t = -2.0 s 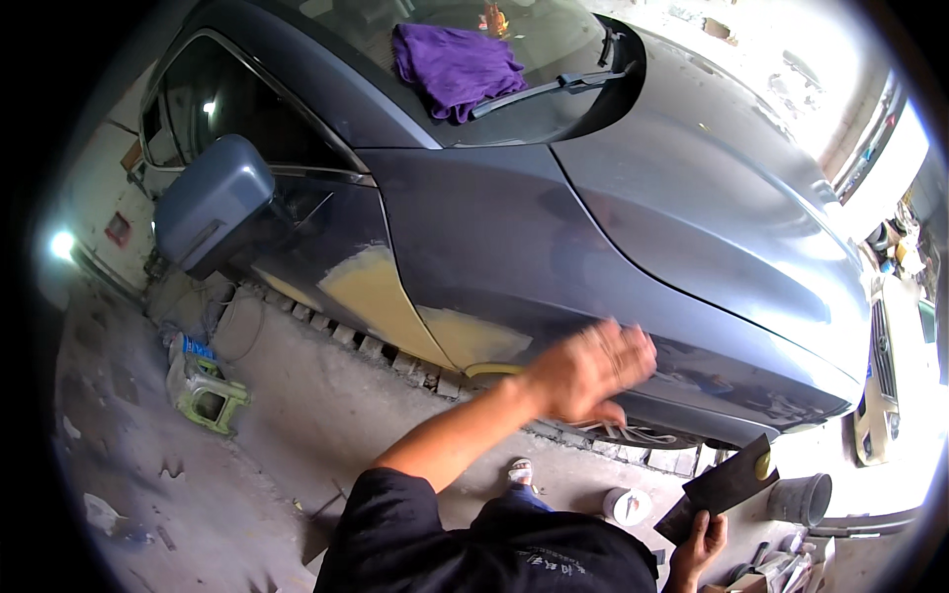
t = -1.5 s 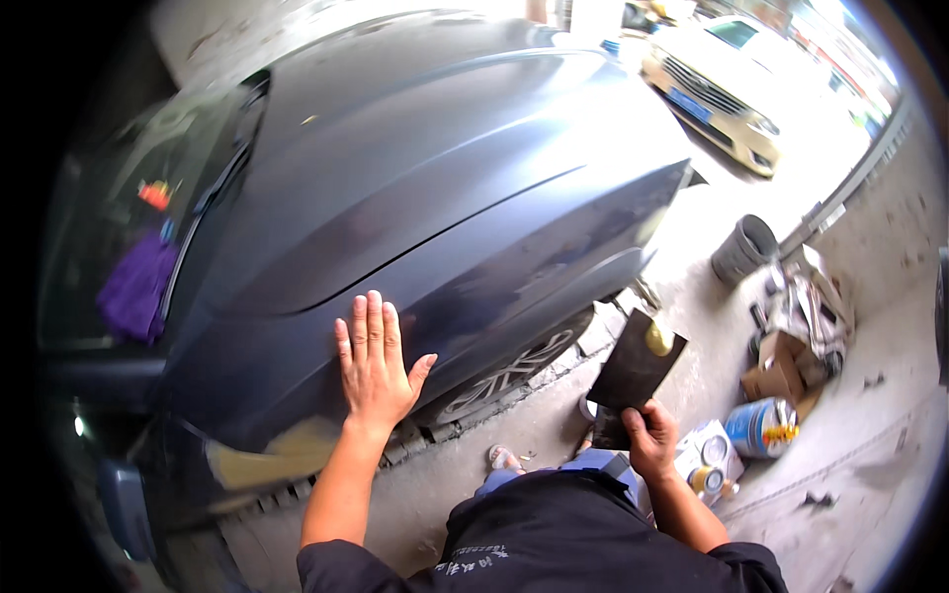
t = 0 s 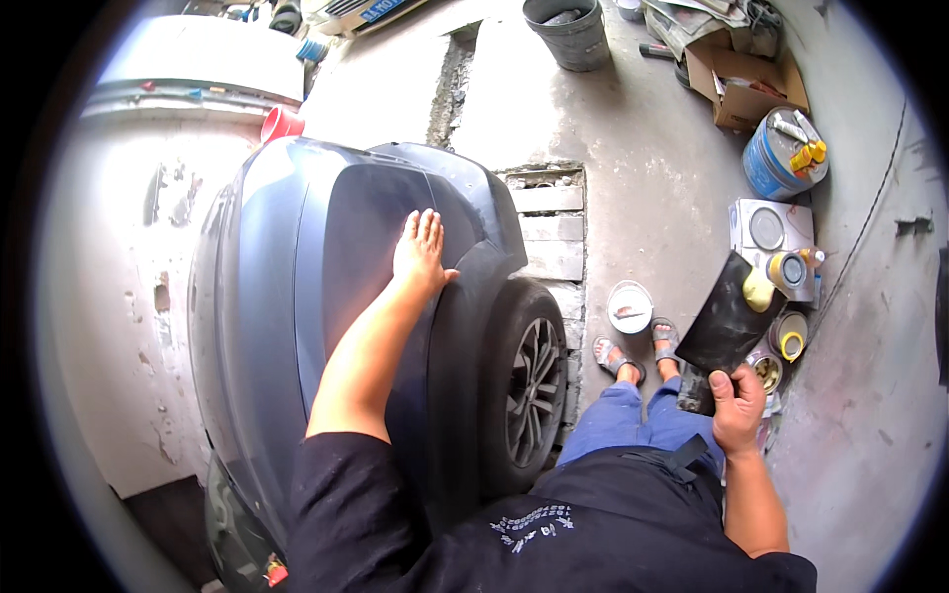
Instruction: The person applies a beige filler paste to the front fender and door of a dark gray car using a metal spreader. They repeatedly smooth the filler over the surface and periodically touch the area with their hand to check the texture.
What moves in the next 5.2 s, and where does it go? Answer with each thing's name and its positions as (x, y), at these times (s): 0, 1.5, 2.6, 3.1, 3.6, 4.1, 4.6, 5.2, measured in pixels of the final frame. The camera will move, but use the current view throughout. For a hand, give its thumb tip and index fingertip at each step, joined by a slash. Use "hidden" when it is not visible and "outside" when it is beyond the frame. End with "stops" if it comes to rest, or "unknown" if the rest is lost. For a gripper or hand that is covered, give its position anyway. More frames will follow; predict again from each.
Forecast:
metal spreaders with beige filler: (730, 319) (746, 303) (735, 266) (589, 285) (474, 518) (497, 583) outside outside
left hand: (455, 271)/(441, 224) (444, 328)/(432, 277) (481, 348)/(447, 316) (553, 466)/(550, 469) (567, 543)/(567, 538) (582, 564)/(586, 560) outside/(623, 592) outside
right hand: (714, 374)/(721, 385) (729, 357)/(734, 375) (737, 317)/(747, 326) (633, 322)/(631, 323) (514, 521)/(516, 517) (519, 582)/(516, 578) outside outside

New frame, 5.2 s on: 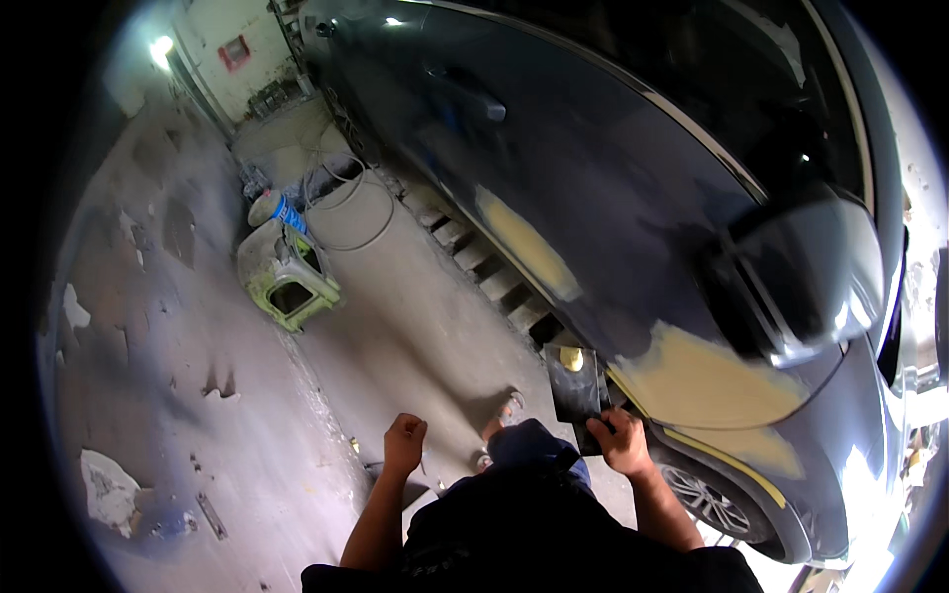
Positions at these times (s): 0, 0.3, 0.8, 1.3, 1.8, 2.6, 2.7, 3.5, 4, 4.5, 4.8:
metal spreaders with beige filler: (574, 385) (551, 353) (569, 366) (490, 401) (373, 391) (363, 338) (363, 336) (361, 329) stops
left hand: (418, 420)/(416, 426) (407, 378)/(407, 385) (450, 295)/(440, 292) (471, 261)/(467, 260) (442, 243)/(445, 236) (525, 262)/(550, 283) (502, 242)/(526, 262) (477, 226)/(500, 246) (482, 231)/(505, 250) (546, 270)/(577, 291) (558, 287)/(587, 308)
right hand: (591, 424)/(599, 426) (578, 390)/(579, 389) (577, 402)/(579, 407) (458, 417)/(458, 420) (346, 388)/(345, 389) (346, 327)/(337, 326) (347, 325)/(338, 323) (346, 319)/(338, 317) stops

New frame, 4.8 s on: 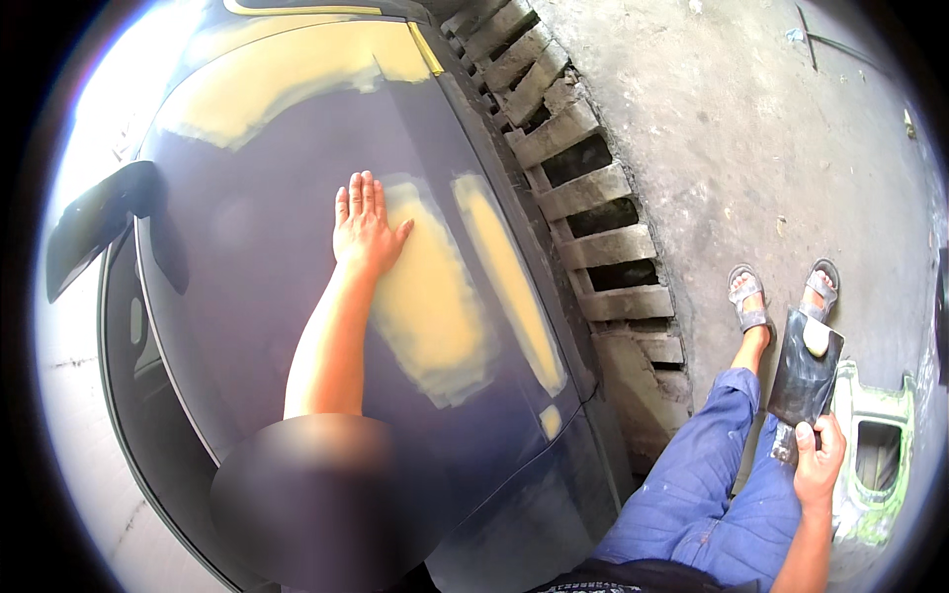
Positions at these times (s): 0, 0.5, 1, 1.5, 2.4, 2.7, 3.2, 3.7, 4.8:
left hand: (410, 223)/(376, 182) (479, 332)/(457, 281) (486, 399)/(474, 350) (479, 307)/(445, 261) (476, 345)/(455, 308) (476, 353)/(457, 317) (504, 312)/(495, 271) (549, 378)/(547, 335) (544, 331)/(533, 287)

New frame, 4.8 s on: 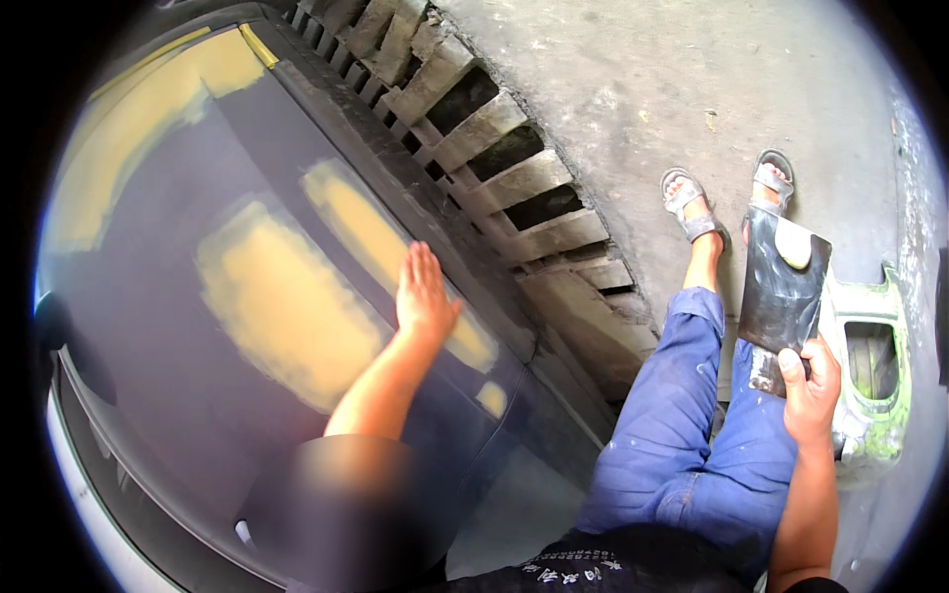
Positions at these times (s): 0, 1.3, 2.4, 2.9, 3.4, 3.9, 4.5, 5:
metal spreaders with beige filler: (781, 285) (785, 285) (787, 276) (794, 282) (798, 300) (620, 187) (632, 171) (732, 97)
left hand: (459, 298)/(433, 253) (506, 385)/(493, 343) (500, 439)/(493, 396) (362, 342)/(335, 306) (269, 246)/(229, 228) (221, 226)/(189, 202) (217, 229)/(189, 203) (179, 298)/(149, 285)
right hand: (784, 353)/(794, 364) (786, 354)/(797, 362) (790, 356)/(802, 363) (792, 373)/(809, 388) (769, 422)/(783, 436) (598, 411)/(666, 428) (640, 385)/(720, 409) (786, 371)/(838, 412)

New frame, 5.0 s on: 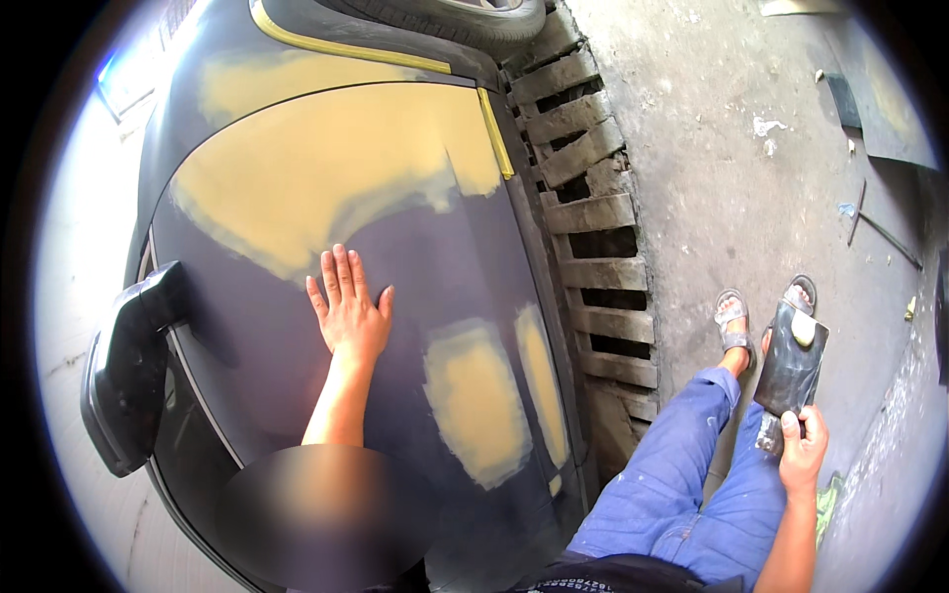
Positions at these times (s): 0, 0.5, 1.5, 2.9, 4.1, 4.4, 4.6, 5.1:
metal spreaders with beige filler: (790, 363) (795, 348) (775, 346) (785, 345) (777, 323) (789, 325) (788, 320) (773, 320)
left hand: (387, 287)/(349, 251) (456, 231)/(428, 191) (516, 254)/(509, 209) (527, 330)/(525, 286) (441, 322)/(425, 270) (290, 228)/(241, 200) unknown
right hand: (788, 413)/(797, 428) (788, 400)/(796, 416) (769, 393)/(778, 409) (776, 396)/(787, 413) (776, 382)/(787, 398) (785, 386)/(795, 404) (786, 389)/(793, 406) (773, 382)/(784, 401)

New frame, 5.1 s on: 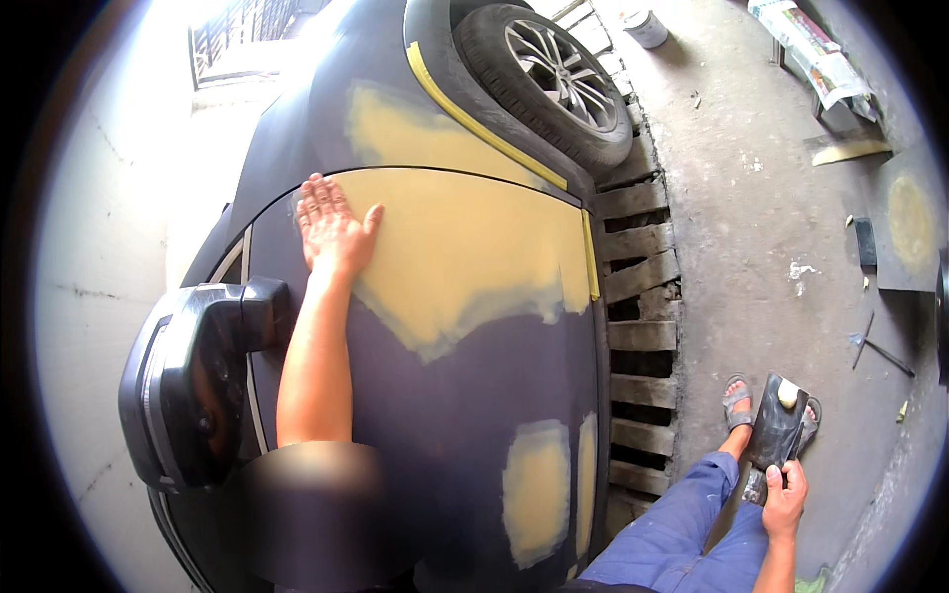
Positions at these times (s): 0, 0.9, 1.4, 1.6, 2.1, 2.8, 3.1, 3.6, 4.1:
left hand: (374, 205)/(324, 178) (457, 213)/(428, 170) unknown

